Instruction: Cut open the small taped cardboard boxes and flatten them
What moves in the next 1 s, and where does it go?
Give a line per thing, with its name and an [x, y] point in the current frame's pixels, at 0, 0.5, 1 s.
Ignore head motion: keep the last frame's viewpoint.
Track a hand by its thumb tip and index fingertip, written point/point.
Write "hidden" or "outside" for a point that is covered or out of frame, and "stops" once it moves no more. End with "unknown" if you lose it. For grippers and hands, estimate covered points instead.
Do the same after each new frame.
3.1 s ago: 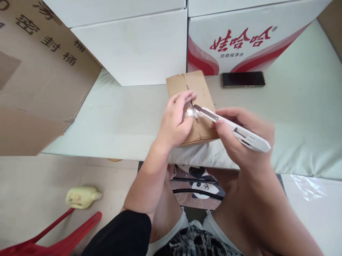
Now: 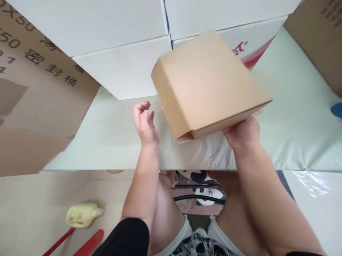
small brown cardboard box with printed mark: [208, 85] [198, 100] [195, 101]
left hand: [149, 108]/[147, 105] [164, 109]/[153, 100] unknown
right hand: [234, 107]/[233, 105] [220, 116]/[219, 111] [219, 116]/[220, 110]

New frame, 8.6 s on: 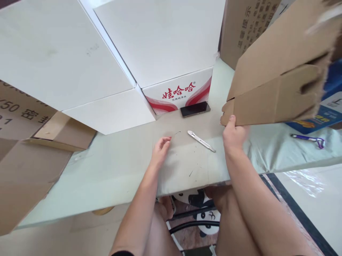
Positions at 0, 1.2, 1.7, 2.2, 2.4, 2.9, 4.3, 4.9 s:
small brown cardboard box with printed mark: hidden hidden hidden [219, 67] [220, 70] [222, 76] stops
small plain brown cardboard box: [67, 132] [67, 132] [67, 132] [67, 132] [67, 132] [67, 132] [61, 141] [135, 157]
left hand: [169, 141]/[169, 141] [171, 143]/[172, 148] [170, 142]/[171, 147] [168, 141]/[169, 146] [168, 141]/[168, 146] [161, 143]/[163, 148] [50, 184]/[53, 200] [40, 182]/[51, 185]

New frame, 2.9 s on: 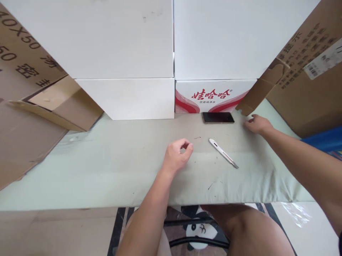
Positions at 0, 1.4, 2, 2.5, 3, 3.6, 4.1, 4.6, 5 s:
small plain brown cardboard box: [64, 105] [57, 113] [161, 152] [180, 149] [187, 147] [192, 158] [199, 161] [190, 156] [172, 151]
left hand: [192, 145]/[190, 151] [46, 165]/[45, 187] [40, 162]/[54, 168] [168, 139]/[166, 123] [182, 147]/[169, 154] [176, 168]/[179, 164] [172, 169]/[176, 165] [173, 175]/[192, 176] [161, 163]/[168, 176]
right hand: [242, 121]/[246, 119] [64, 129]/[57, 123] [188, 178]/[181, 184] [205, 221]/[196, 209] [219, 200]/[214, 195] [217, 189]/[203, 177] [209, 217]/[227, 219] [199, 201]/[191, 207] [192, 188]/[178, 184]

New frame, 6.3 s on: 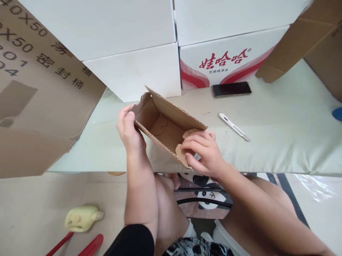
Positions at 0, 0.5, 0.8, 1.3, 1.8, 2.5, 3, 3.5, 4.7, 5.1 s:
small plain brown cardboard box: [168, 128] [168, 128] [169, 127] [169, 131] [168, 133] [169, 133] [169, 133] [169, 132] [172, 131] [179, 129]
left hand: [130, 109]/[136, 108] [124, 112]/[140, 107] [136, 111]/[143, 117] [148, 111]/[141, 107] [144, 116]/[149, 111] [147, 111]/[143, 109] [149, 116]/[145, 112] [148, 115]/[147, 113] [144, 113]/[138, 111] [160, 116]/[165, 108]
right hand: [187, 151]/[182, 150] [189, 151]/[180, 141] [187, 150]/[179, 142] [196, 145]/[198, 120] [172, 172]/[178, 138] [175, 164]/[176, 137] [175, 163]/[177, 139] [177, 158]/[177, 139] [196, 132]/[189, 133] [200, 134]/[194, 125]

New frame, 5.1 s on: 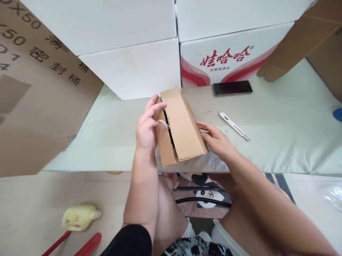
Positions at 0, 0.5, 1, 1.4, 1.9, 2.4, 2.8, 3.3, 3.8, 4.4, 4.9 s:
small plain brown cardboard box: [179, 128] [188, 129] [188, 129] [187, 129] [186, 130] [188, 129] [187, 130] [190, 128] [193, 128] stops
white utility knife: [234, 126] [234, 126] [234, 126] [234, 126] [234, 126] [234, 126] [228, 115] [252, 115] [249, 116] [244, 117] [270, 129]
left hand: [159, 114]/[165, 106] [176, 123]/[182, 111] [184, 124]/[184, 120] [185, 120]/[182, 122] [184, 123]/[185, 122] [174, 122]/[190, 123] [173, 122]/[189, 122] [191, 135]/[194, 124] [201, 142]/[198, 129] [182, 121]/[194, 118] [185, 125]/[194, 118]
right hand: [200, 133]/[194, 124] [199, 130]/[193, 128] [199, 138]/[194, 129] [198, 139]/[190, 130] [199, 139]/[187, 127] [231, 120]/[232, 112] [227, 122]/[227, 119] [241, 114]/[246, 113] [238, 114]/[241, 113] [244, 107]/[231, 112] [261, 117]/[254, 124]

